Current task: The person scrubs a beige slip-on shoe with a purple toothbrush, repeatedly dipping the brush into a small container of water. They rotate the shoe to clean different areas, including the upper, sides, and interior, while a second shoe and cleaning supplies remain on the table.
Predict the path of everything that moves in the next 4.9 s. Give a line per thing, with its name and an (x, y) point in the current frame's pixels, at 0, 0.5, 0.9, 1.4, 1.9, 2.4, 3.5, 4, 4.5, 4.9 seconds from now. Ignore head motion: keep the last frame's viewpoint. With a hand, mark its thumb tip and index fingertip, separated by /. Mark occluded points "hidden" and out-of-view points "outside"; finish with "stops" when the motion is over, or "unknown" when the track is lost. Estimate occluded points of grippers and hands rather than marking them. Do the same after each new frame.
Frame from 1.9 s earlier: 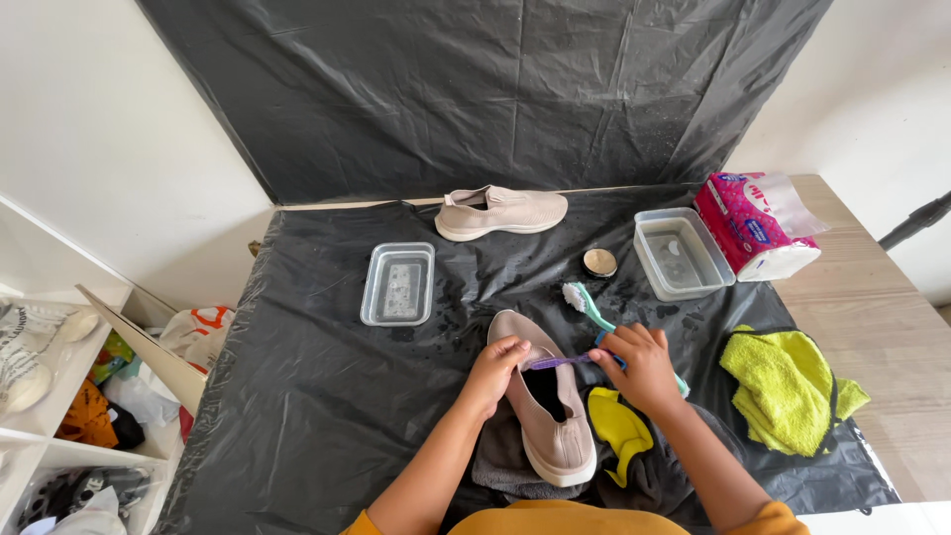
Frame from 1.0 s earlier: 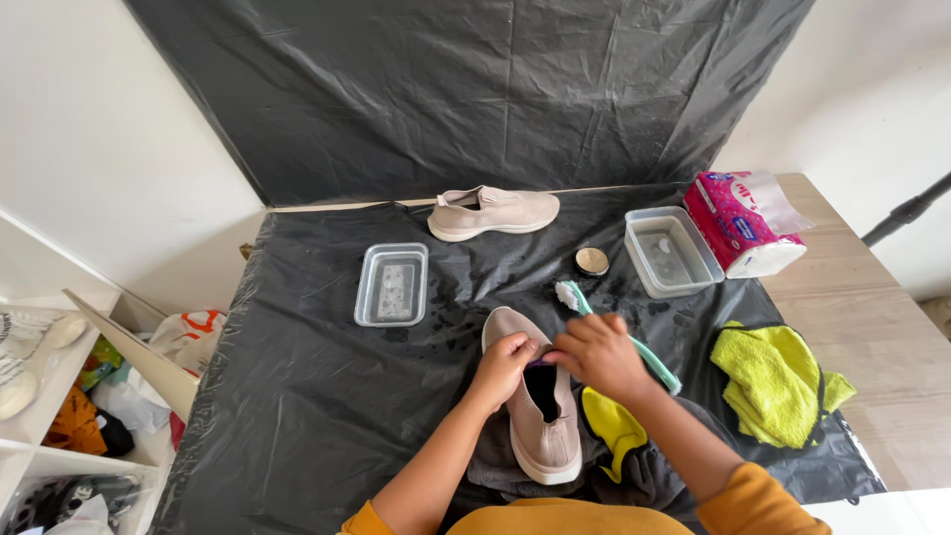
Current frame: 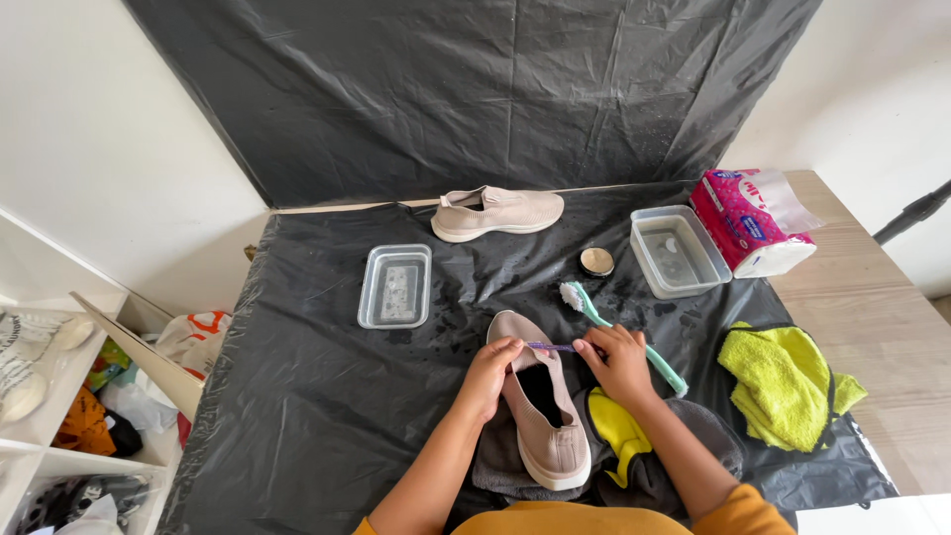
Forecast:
purple toothbrush: (559, 348) (575, 344) (549, 350) (539, 368) (560, 359) (563, 341) (556, 356) (566, 366) (559, 386) (568, 375)
left hand: (533, 348)/(537, 356) (524, 351)/(528, 360) (542, 377)/(542, 363) (532, 367)/(526, 380) (531, 370)/(530, 377) (536, 365)/(533, 370) (531, 357)/(526, 362) (543, 356)/(537, 362) (496, 372)/(488, 363) (493, 365)/(502, 361)
right hand: (576, 352)/(589, 362) (600, 353)/(612, 366) (576, 357)/(586, 373) (569, 373)/(580, 389) (586, 365)/(597, 384) (592, 356)/(598, 377) (582, 362)/(586, 379) (597, 369)/(613, 382) (582, 398)/(588, 408) (584, 384)/(584, 390)

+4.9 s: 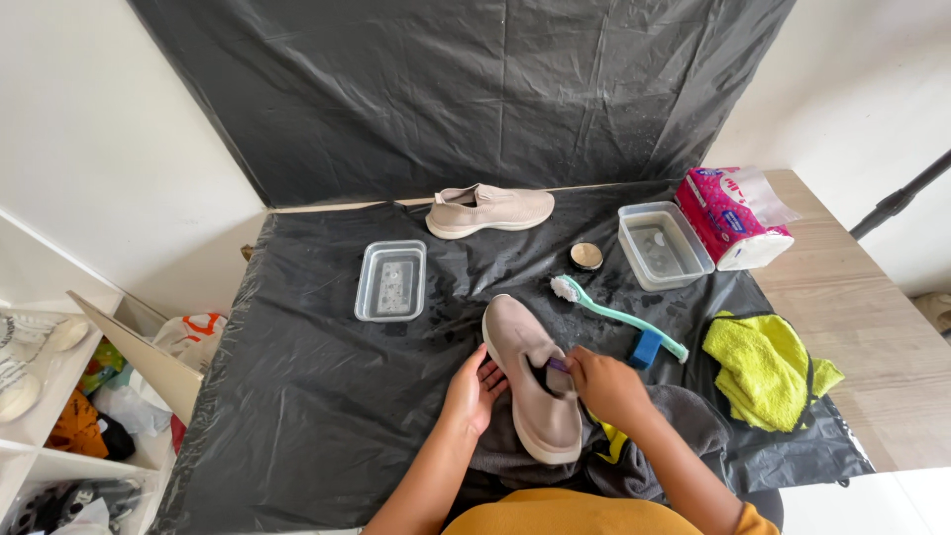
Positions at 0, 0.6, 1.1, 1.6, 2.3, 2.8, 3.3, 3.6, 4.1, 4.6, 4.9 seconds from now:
beige slip-on shoe: (529, 380) (523, 319) (524, 307) (496, 291) (493, 354) (534, 392) (531, 399) (534, 412) (529, 397) (538, 397) (540, 397)
purple toothbrush: (557, 363) hidden hidden (546, 342) (583, 263) (526, 258) (448, 277) (417, 280) (428, 259) (554, 319) (532, 312)
left hand: (484, 355)/(494, 352) (490, 341)/(507, 299) (503, 301)/(520, 289) (478, 277)/(476, 263) (511, 358)/(483, 307) (510, 356)/(496, 318) (507, 314)/(513, 307) (509, 319)/(494, 299) (485, 321)/(487, 305) (526, 305)/(538, 309) (530, 305)/(537, 312)
right hand: (572, 370)/(573, 377) (582, 354)/(574, 370) (578, 352)/(576, 370) (562, 367)/(561, 363) (558, 332)/(562, 305) (522, 309)/(523, 306) (479, 289)/(462, 280) (433, 288)/(429, 279) (465, 277)/(451, 271) (581, 315)/(583, 311) (571, 332)/(550, 324)

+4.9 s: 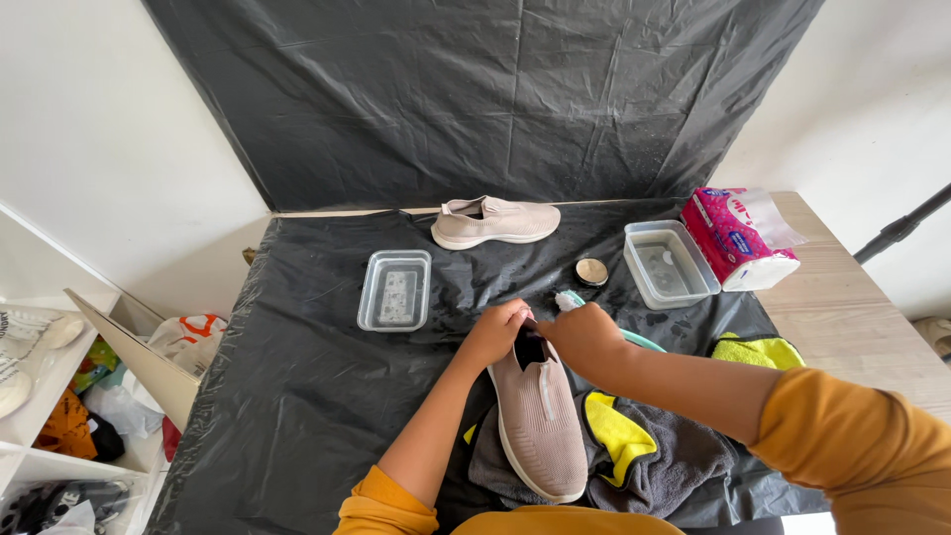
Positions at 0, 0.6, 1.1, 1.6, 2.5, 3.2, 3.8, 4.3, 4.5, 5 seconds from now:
purple toothbrush: (532, 324) (563, 341) (577, 349) (570, 348) (547, 321) (524, 310) (519, 310) (528, 312) stops
left hand: (530, 316)/(538, 324) (532, 313)/(539, 323) (543, 326)/(550, 334) (547, 317)/(542, 326) (527, 307)/(535, 312) (506, 313)/(512, 310) (508, 347)/(499, 314) (527, 368)/(520, 370) (546, 364)/(516, 353) (539, 351)/(528, 336)
right hand: (570, 344)/(550, 336) (587, 332)/(581, 321) (613, 347)/(605, 340) (605, 362)/(610, 359) (576, 339)/(584, 343) (527, 314)/(534, 305) (530, 307)/(550, 299) (543, 309)/(560, 301) (540, 310)/(556, 300) (547, 308)/(564, 298)

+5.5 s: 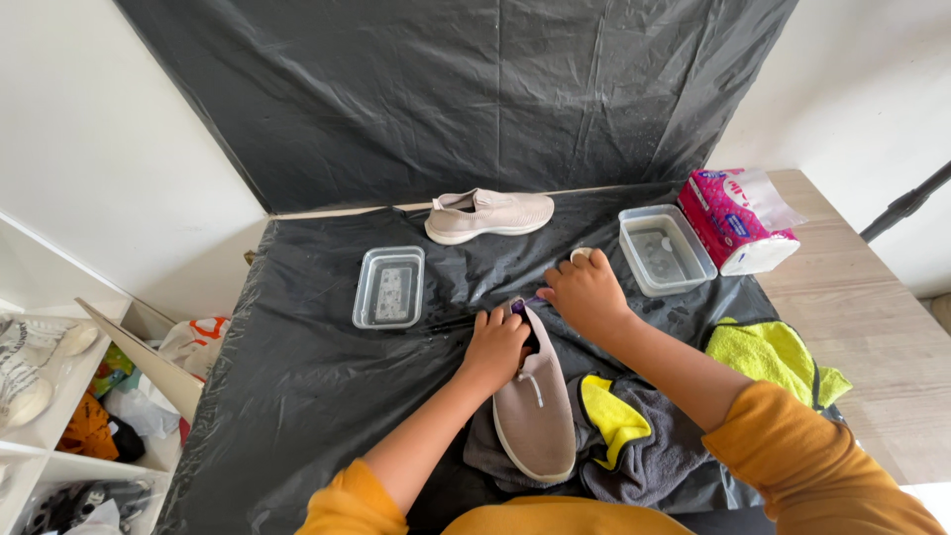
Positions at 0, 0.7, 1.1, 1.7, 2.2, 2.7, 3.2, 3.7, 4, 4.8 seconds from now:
purple toothbrush: (528, 302) (519, 301) (516, 301) (528, 298) (545, 303) (550, 306) (582, 300) (566, 324) (546, 340) (546, 359)
black shoe insole: hidden hidden hidden hidden hidden hidden hidden (519, 338) (503, 344) (501, 250)
left hand: (533, 355)/(522, 348) (485, 327)/(501, 315) (488, 326)/(501, 303) (489, 324)/(502, 306) (497, 323)/(508, 307) (500, 326)/(510, 310) (527, 337)/(545, 328) (519, 323)/(524, 325) (500, 338)/(522, 339) (469, 249)/(460, 239)
right hand: (545, 304)/(560, 293) (519, 309)/(529, 296) (513, 311)/(526, 297) (530, 298)/(545, 290) (549, 299)/(564, 296) (560, 303)/(576, 301) (564, 353)/(587, 359) (553, 378)/(573, 384) (549, 376)/(563, 378) (546, 380)/(559, 387)

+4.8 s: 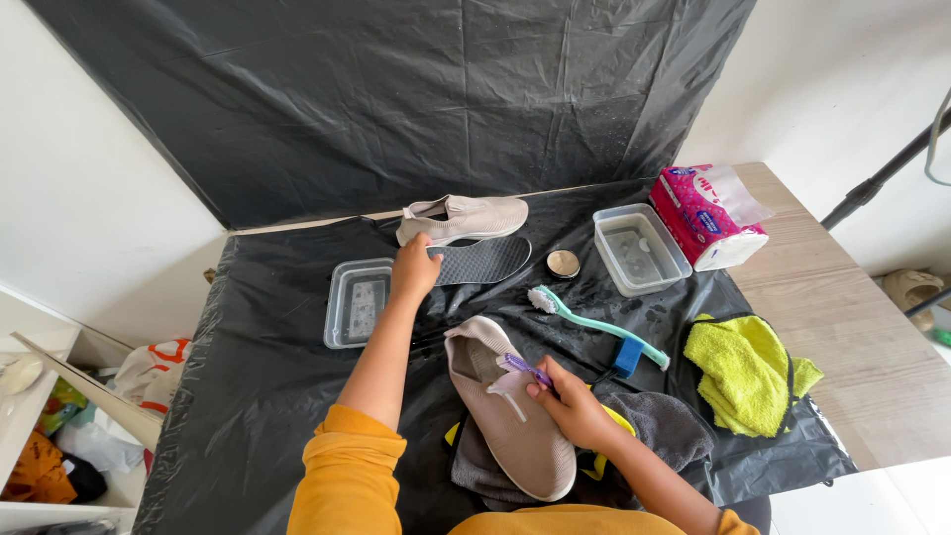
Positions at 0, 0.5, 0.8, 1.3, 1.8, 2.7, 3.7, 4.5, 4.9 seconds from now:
beige slip-on shoe: (508, 409) (517, 402) (504, 364) (483, 317) (476, 338) (485, 332) (463, 305) (435, 286) (437, 282)
purple toothbrush: (530, 372) (507, 366) (495, 307) (521, 283) (468, 267) (375, 318) (537, 372) (516, 381) (527, 377)
black shoe insole: (478, 262) (416, 297) stops
left hand: (444, 260)/(435, 249) (482, 314)/(510, 363) (478, 336)/(502, 346) (468, 361)/(457, 319) (448, 344)/(489, 329) (453, 340)/(489, 332) (438, 358)/(453, 316) (413, 337)/(436, 298) (414, 334)/(431, 286)
right hand: (532, 393)/(545, 399) (520, 376)/(524, 368) (514, 311)/(531, 296) (531, 331)/(546, 316) (491, 321)/(495, 291) (404, 328)/(390, 311) (582, 399)/(550, 378) (546, 407)/(530, 391) (577, 408)/(552, 384)

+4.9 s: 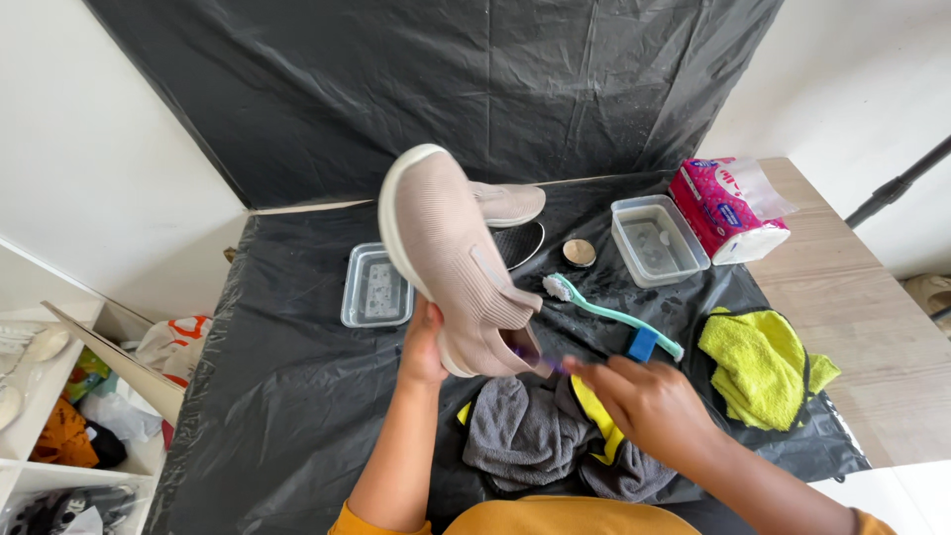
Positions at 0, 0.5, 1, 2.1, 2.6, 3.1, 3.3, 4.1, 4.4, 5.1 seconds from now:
beige slip-on shoe: (458, 265) (484, 274) (495, 290) (506, 298) (510, 299) (518, 288) (515, 290) (538, 325) (532, 330) (527, 320)
purple toothbrush: (545, 361) (551, 376) hidden (555, 322) hidden hidden hidden hidden hidden hidden
left hand: (435, 314)/(452, 269) (458, 323)/(468, 279) (486, 307)/(514, 288) (485, 318)/(486, 296) (493, 338)/(501, 295) (497, 317)/(489, 277) (507, 321)/(500, 279) (511, 346)/(542, 338) (508, 341)/(550, 348) (499, 328)/(509, 299)
right hand: (595, 393)/(569, 369) (577, 399)/(559, 382) (571, 344)/(571, 341) (563, 344)/(557, 328) (555, 342)/(542, 338) (561, 335)/(556, 337) (548, 336)/(548, 376) (565, 348)/(547, 334) (550, 376)/(541, 379) (558, 350)/(561, 373)

